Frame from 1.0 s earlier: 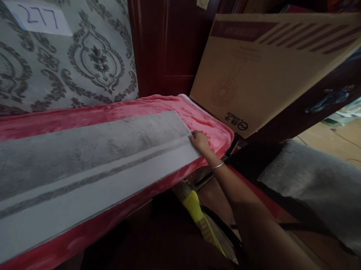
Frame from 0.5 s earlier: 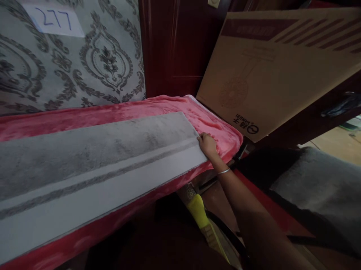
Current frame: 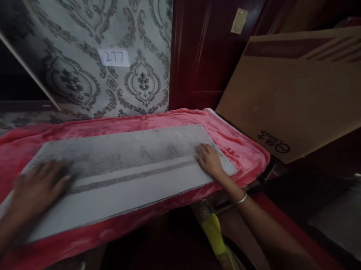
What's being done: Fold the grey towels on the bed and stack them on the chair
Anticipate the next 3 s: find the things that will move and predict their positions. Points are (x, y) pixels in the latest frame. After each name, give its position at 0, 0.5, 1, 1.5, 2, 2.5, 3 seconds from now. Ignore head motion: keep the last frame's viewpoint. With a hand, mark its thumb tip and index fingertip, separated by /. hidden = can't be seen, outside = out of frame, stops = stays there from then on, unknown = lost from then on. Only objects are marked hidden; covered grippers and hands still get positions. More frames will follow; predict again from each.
left hand: (73, 175)/(78, 156) (148, 181)/(154, 166) (80, 164)/(83, 155) (69, 170)/(73, 159) (75, 160)/(75, 151) (111, 150)/(111, 142) (67, 149)/(57, 147)
right hand: (197, 156)/(195, 148) (175, 170)/(168, 159) (197, 147)/(196, 140) (175, 150)/(173, 142) (173, 146)/(172, 139) (159, 144)/(157, 138) (193, 132)/(194, 130)

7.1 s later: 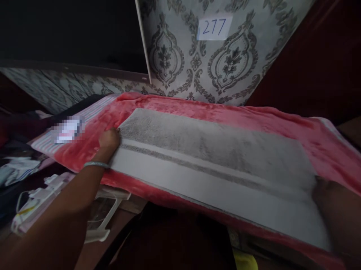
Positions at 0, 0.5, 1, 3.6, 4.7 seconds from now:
left hand: (118, 129)/(115, 133) (117, 130)/(115, 133) (119, 132)/(116, 134) (156, 138)/(155, 127) (141, 132)/(138, 123)

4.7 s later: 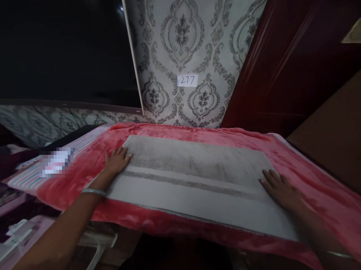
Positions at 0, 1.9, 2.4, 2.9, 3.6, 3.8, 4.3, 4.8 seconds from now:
grey striped towel: (189, 175) (189, 175) (184, 175) (212, 177) (210, 177) (216, 177) stops
left hand: (137, 157)/(134, 149) (115, 157)/(118, 152) (121, 158)/(121, 158) (172, 150)/(176, 141) (159, 153)/(160, 147) (164, 158)/(166, 150) (167, 161)/(169, 152) (169, 163)/(171, 154)

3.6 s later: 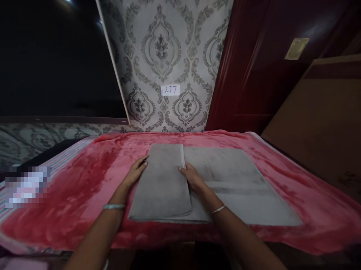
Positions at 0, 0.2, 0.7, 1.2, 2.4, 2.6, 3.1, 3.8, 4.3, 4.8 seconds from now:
grey striped towel: (200, 180) (205, 180) (206, 180) (205, 179) (209, 181) stops
left hand: (148, 162)/(150, 157) (154, 167)/(156, 159) (158, 171)/(160, 160) (159, 171)/(162, 162) (164, 178)/(167, 163) (165, 178)/(167, 164) (166, 179)/(167, 165) (164, 239)/(174, 208) (164, 156)/(169, 151) (167, 157)/(168, 151)
right hand: (178, 168)/(177, 164) (191, 167)/(188, 160) (198, 171)/(195, 163) (199, 180)/(201, 164) (183, 157)/(185, 151) (178, 153)/(178, 146) (168, 154)/(166, 147) (164, 158)/(161, 152) (160, 192)/(155, 177) (161, 202)/(154, 185)

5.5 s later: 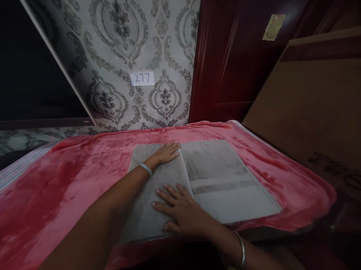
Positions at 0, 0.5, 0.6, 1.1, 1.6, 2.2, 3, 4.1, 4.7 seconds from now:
left hand: (178, 154)/(180, 147) (179, 154)/(180, 147) (179, 154)/(181, 146) (171, 158)/(175, 151) (170, 160)/(174, 152) (154, 160)/(157, 152) (162, 164)/(164, 154) (175, 211)/(188, 197) (164, 223)/(175, 195)
right hand: (161, 236)/(152, 207) (165, 247)/(153, 218) (166, 248)/(154, 219) (165, 198)/(158, 181) (173, 236)/(161, 211) (138, 222)/(131, 202) (166, 179)/(159, 168) (171, 143)/(166, 142) (152, 157)/(147, 152)

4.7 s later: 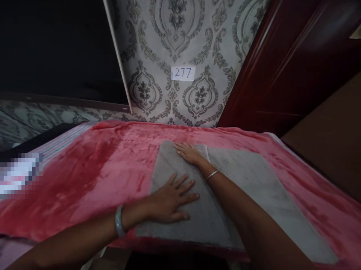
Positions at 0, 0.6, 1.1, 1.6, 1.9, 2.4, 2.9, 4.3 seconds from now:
grey striped towel: (220, 191) (220, 191) (220, 191) (222, 194) (225, 199) (193, 187) stops
left hand: (189, 224)/(202, 198) (181, 194)/(188, 180) (210, 181)/(211, 167) (211, 183)/(212, 169) (209, 176)/(212, 167) (196, 157)/(197, 156) (190, 156)/(192, 146) (180, 183)/(185, 172)
right hand: (176, 153)/(172, 146) (191, 160)/(187, 152) (288, 187)/(285, 178) (281, 188)/(275, 182) (272, 177)/(263, 163) (188, 177)/(181, 164) (238, 177)/(231, 169) (226, 188)/(223, 175)

